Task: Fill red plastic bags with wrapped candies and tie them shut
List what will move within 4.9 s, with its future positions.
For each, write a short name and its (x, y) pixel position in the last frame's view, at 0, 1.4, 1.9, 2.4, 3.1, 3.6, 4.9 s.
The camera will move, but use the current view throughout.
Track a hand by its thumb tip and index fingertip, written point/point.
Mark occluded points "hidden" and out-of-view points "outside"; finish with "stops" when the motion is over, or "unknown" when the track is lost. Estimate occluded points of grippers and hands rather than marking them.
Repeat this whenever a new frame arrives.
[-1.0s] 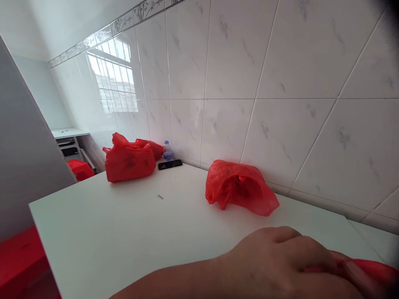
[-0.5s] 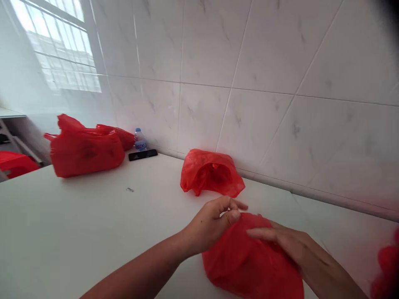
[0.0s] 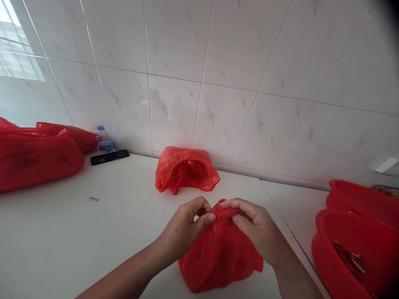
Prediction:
filled red plastic bag: (219, 249) hidden (157, 251) (41, 223) stops

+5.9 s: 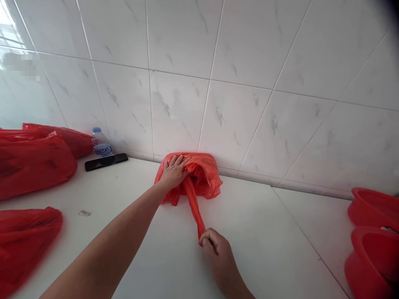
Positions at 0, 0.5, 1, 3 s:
red plastic bag with handles: (194, 203) (197, 237) (202, 286) (235, 285)
left hand: (189, 169)/(190, 158) (185, 179)/(188, 157) (216, 238)/(218, 212) (199, 267)/(214, 253)

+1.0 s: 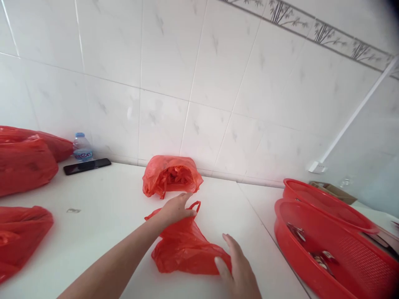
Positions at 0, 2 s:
red plastic bag with handles: (184, 245) (206, 239)
left hand: (194, 213)/(195, 197) (182, 232)/(193, 225)
right hand: (220, 259)/(223, 238) (231, 266)/(221, 259)

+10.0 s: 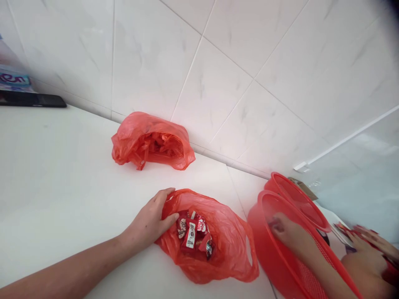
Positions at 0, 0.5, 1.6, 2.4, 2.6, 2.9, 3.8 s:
red plastic bag with handles: (207, 237) (205, 238) (243, 274) (232, 251) (223, 240) (220, 230) (206, 234)
left hand: (174, 212)/(173, 191) (173, 207)/(172, 187) (204, 154)/(211, 131) (250, 230)/(256, 203) (236, 204)/(234, 204) (211, 179)/(205, 186) (192, 243)/(189, 236)
right hand: (276, 220)/(278, 221) (244, 227)/(252, 207) (315, 209)/(306, 206) (246, 186)/(224, 201) (244, 181)/(216, 191) (241, 196)/(211, 195) (230, 187)/(221, 180)

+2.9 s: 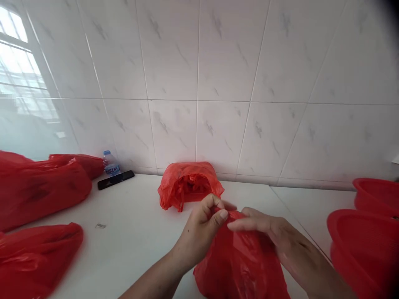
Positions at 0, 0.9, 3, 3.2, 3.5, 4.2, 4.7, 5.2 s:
red plastic bag with handles: (240, 262) (248, 276) (235, 289) (232, 298) (161, 248) (76, 266) stops
left hand: (228, 210)/(225, 218) (228, 283)/(222, 274) outside/(249, 267) (234, 295)/(237, 280) (150, 231)/(161, 231) (173, 204)/(163, 181) (171, 200)/(167, 189) (179, 194)/(173, 182)
right hand: (255, 223)/(232, 226) (263, 215)/(253, 208) (238, 291)/(232, 292) unknown

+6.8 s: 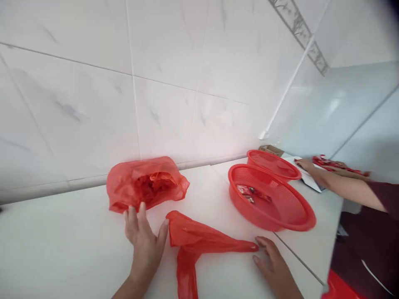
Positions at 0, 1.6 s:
left hand: (167, 219)/(145, 203) (177, 221)/(165, 213)

